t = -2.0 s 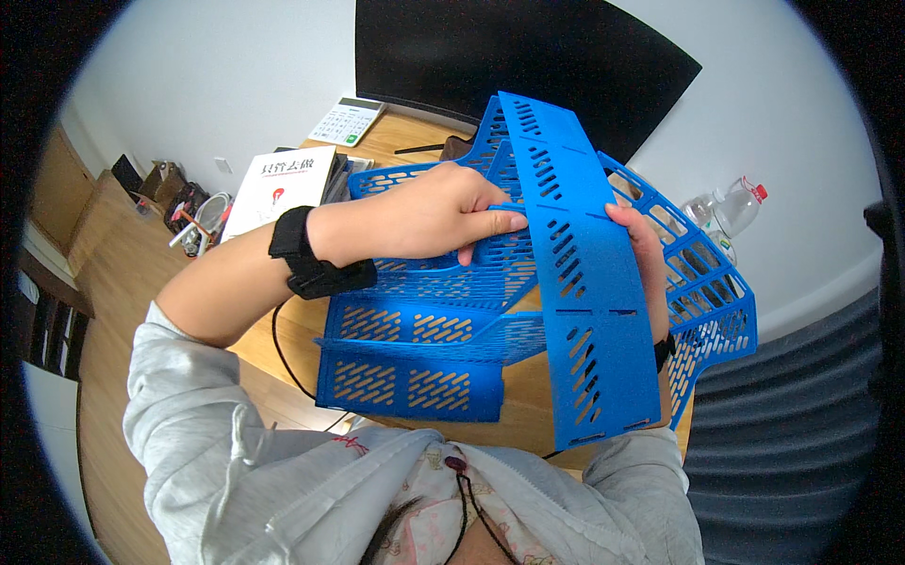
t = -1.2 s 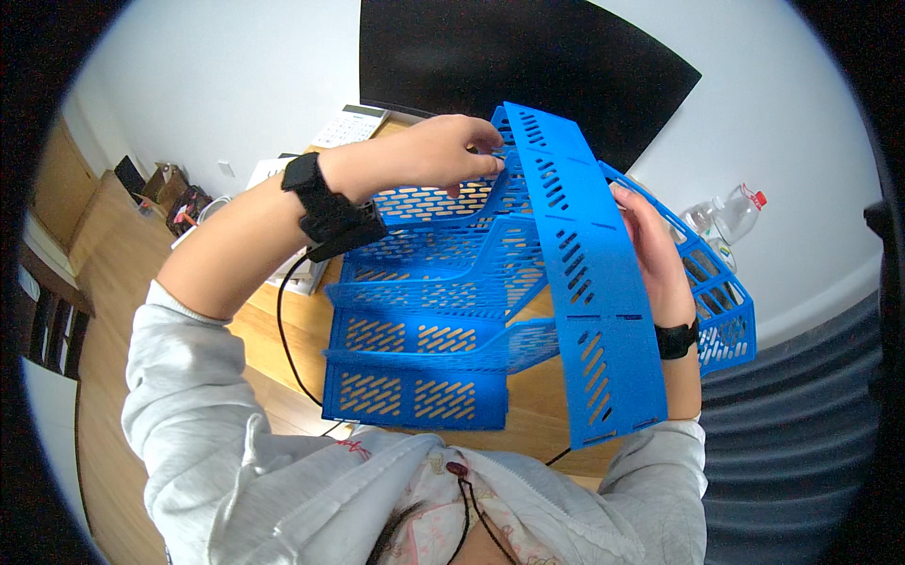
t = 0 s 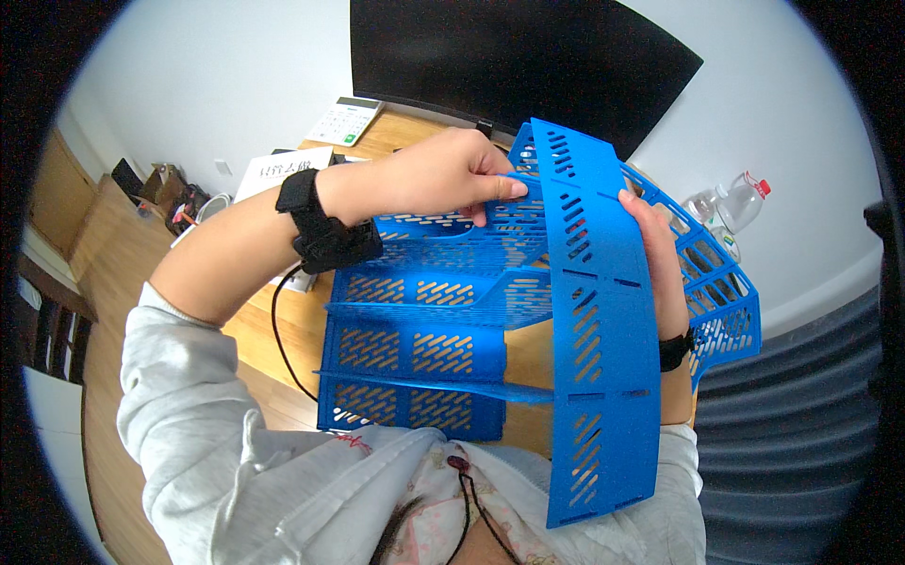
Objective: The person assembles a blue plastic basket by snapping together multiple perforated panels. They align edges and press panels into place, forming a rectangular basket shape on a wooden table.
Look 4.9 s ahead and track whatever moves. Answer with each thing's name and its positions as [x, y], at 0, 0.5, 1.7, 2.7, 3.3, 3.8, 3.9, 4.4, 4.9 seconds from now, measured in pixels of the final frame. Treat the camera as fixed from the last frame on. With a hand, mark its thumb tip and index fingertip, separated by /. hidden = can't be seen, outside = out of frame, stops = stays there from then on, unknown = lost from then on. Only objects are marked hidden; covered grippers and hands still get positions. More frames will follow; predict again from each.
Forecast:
long blue slotted strip panel: [602, 290] [598, 287] [602, 294] [599, 299] [610, 305] [611, 310] stops
left hand: [527, 192]/[507, 210] [507, 114]/[506, 111] [529, 135]/[525, 141] [526, 136]/[524, 143] [524, 134]/[517, 140] [541, 145]/[539, 142] [546, 144]/[547, 140] [538, 140]/[536, 142] [525, 219]/[514, 198]
right hand: [608, 252]/[620, 201] [625, 189]/[607, 199] [649, 161]/[644, 180] [610, 157]/[586, 180] [624, 164]/[602, 169] [616, 158]/[590, 163] [617, 150]/[589, 158] [625, 160]/[601, 168] [623, 158]/[598, 164]

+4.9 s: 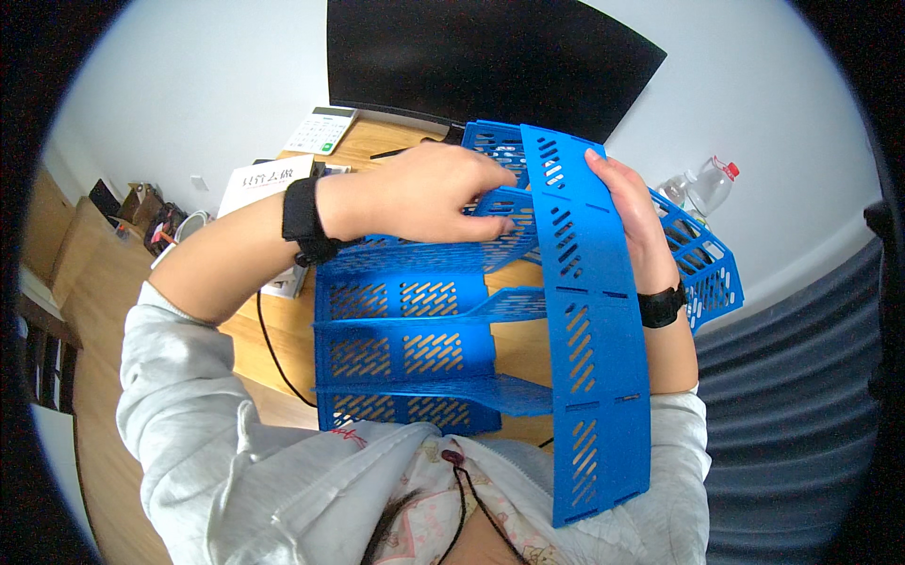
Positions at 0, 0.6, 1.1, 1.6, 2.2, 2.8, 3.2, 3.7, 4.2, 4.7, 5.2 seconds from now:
long blue slotted strip panel: [588, 297] [587, 293] [585, 289] [585, 294] [601, 291] [609, 292] [625, 295] [638, 292] [643, 287] [656, 292] [660, 286]
blue basket base with dividers: [413, 297] [415, 317] [426, 326] [429, 327] [435, 407] [457, 274] [435, 380] [427, 322] [426, 303] [426, 298] [426, 294]
blue L-shaped perforated divider: [470, 390] [470, 390] [470, 390] [470, 390] [470, 390] [512, 375] [492, 393] stops
left hand: [502, 213]/[491, 195] [508, 248]/[504, 210] [515, 283]/[506, 268] [518, 285]/[503, 268] [525, 363]/[520, 311] [506, 379]/[460, 360] [516, 352]/[480, 303] [522, 271]/[490, 260] [551, 200]/[543, 166] [546, 206]/[536, 196] [543, 217]/[534, 207]
right hand: [591, 150]/[567, 158] [592, 147]/[568, 155] [609, 223]/[585, 228] [613, 257]/[585, 241] [629, 245]/[595, 232] [641, 249]/[608, 235] [644, 246]/[615, 235] [654, 247]/[633, 230] [659, 241]/[636, 234] [658, 290]/[669, 249] [666, 288]/[675, 247]

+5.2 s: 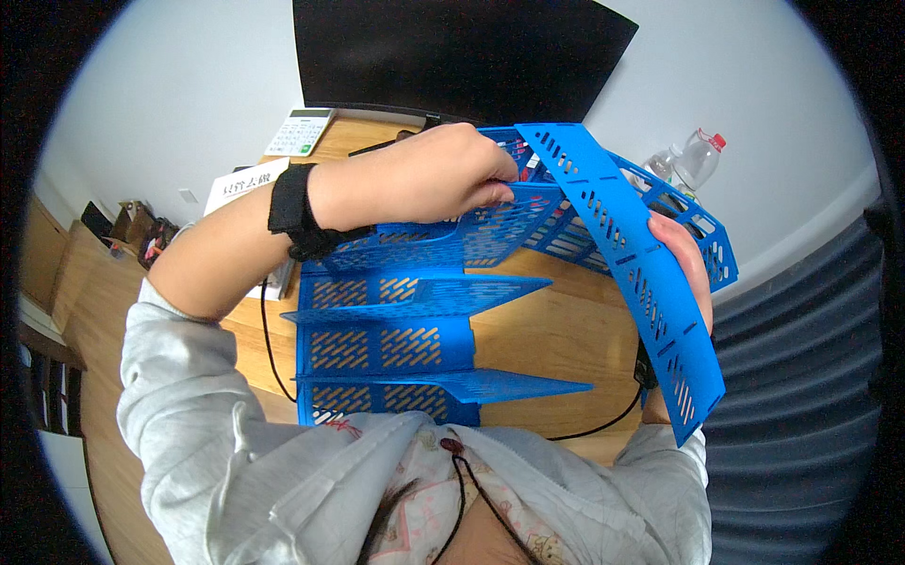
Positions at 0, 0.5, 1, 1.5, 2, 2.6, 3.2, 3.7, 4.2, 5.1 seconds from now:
long blue slotted strip panel: [645, 263] [650, 266] [636, 264] [641, 265] [630, 264] [684, 236] [649, 170] [222, 165] [241, 217] [233, 224]
blue L-shaped perforated divider: [471, 384] [471, 384] [471, 384] [471, 384] [471, 384] [471, 384] [471, 384] [471, 384] [471, 384] [460, 358]
left hand: [512, 199]/[504, 191] [512, 206]/[503, 199] [518, 195]/[540, 183] [538, 207]/[535, 193] [512, 139]/[497, 117] [484, 116]/[485, 108] outside/[539, 62] [180, 175]/[188, 152] [218, 225]/[214, 212] [346, 435]/[351, 395]
right hand: [651, 264]/[657, 221] [666, 255]/[661, 221] [648, 228]/[617, 211] [614, 170]/[588, 173] [613, 162]/[593, 170] [694, 143]/[668, 148] [704, 48]/[665, 47] [671, 55]/[607, 44] [656, 256]/[636, 240] [514, 341]/[517, 321]

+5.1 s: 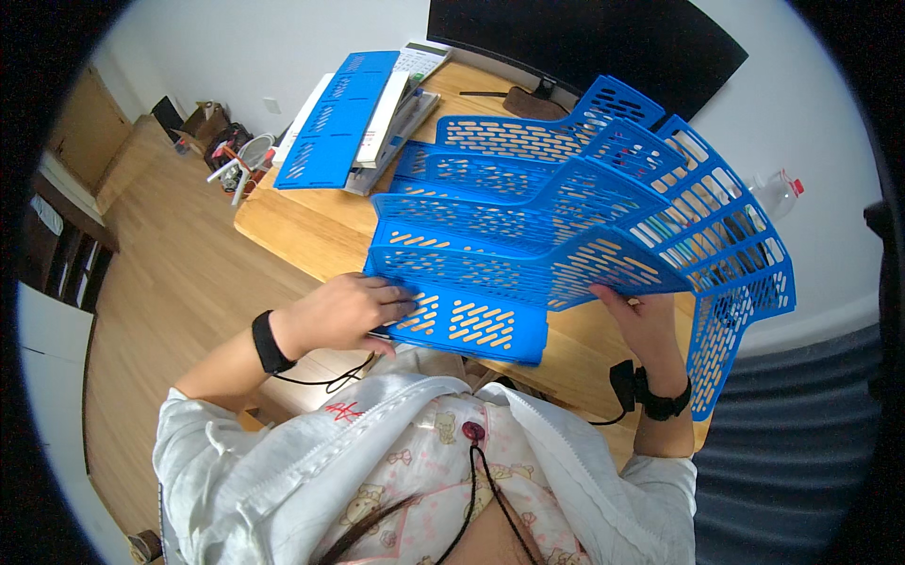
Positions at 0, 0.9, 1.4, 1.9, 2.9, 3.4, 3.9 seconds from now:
blue basket base with dividers: [478, 226] [466, 184] [480, 175] [480, 173] [487, 170] stops
blue L-shaped perforated divider: [559, 271] [541, 205] [595, 250] [659, 293] [693, 364] [732, 338] [778, 332]
left hand: [390, 348]/[409, 308] [414, 268]/[422, 229] [414, 267]/[421, 229] [410, 264]/[420, 226] [679, 276]/[678, 274] [700, 263]/[696, 268] [756, 263]/[755, 256]
right hand: [595, 288]/[601, 271] [554, 246]/[556, 223] [599, 274]/[604, 243] [658, 311]/[663, 292] [744, 299]/[730, 284] [771, 355]/[757, 315] [782, 327]/[788, 312]

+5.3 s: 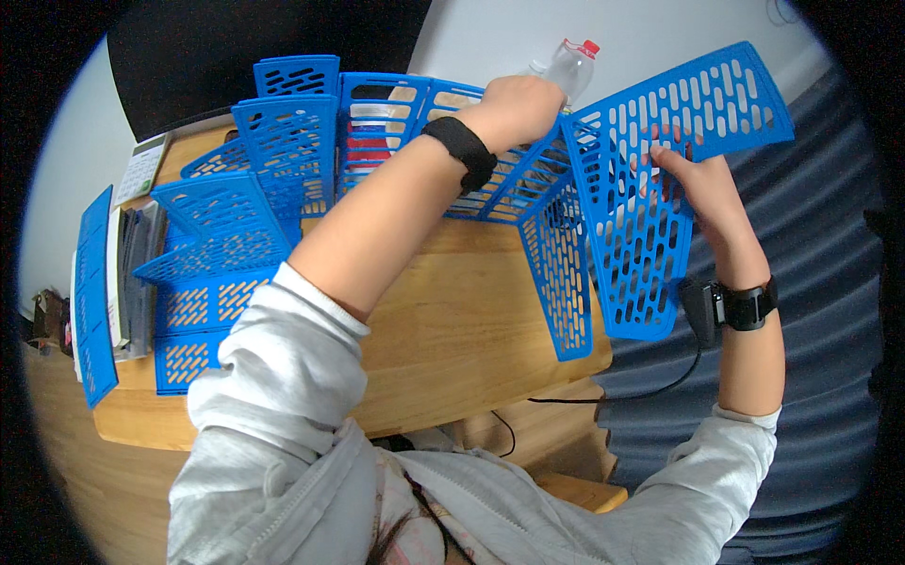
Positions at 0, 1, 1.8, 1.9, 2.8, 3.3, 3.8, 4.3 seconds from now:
blue L-shaped perforated divider: [643, 177] [617, 169] [616, 179] [615, 180] [617, 174] [616, 168] [613, 169] [612, 175]
right hand: [657, 146]/[650, 133] [619, 139]/[609, 132] [630, 180]/[620, 165] [627, 183]/[620, 163] [620, 165]/[612, 164] [616, 132]/[607, 117] [614, 134]/[604, 118] [612, 139]/[602, 127]

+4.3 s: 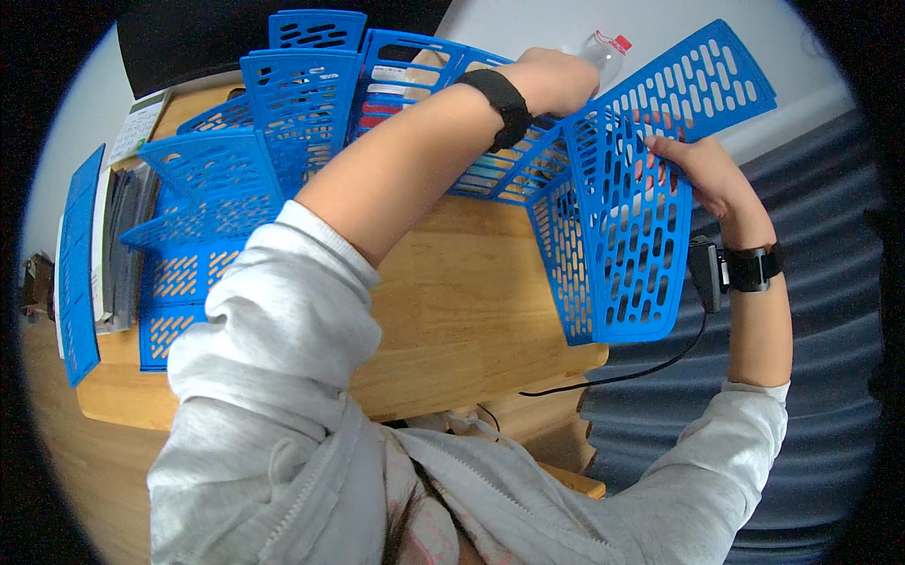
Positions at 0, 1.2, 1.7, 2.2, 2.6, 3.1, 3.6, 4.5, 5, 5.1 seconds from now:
blue L-shaped perforated divider: [643, 172] [647, 176] [620, 187] [608, 189] [602, 187] [609, 187] [606, 186] [590, 190] stops
left hand: [570, 94]/[579, 94] [579, 114]/[583, 108] stops
right hand: [649, 135]/[639, 121] [717, 46]/[685, 53] [680, 51]/[668, 79] [667, 61]/[653, 93] [676, 49]/[664, 83] [673, 45]/[661, 81] [690, 41]/[681, 79] [668, 53]/[655, 89] [681, 34]/[670, 66] [663, 33]/[667, 67]

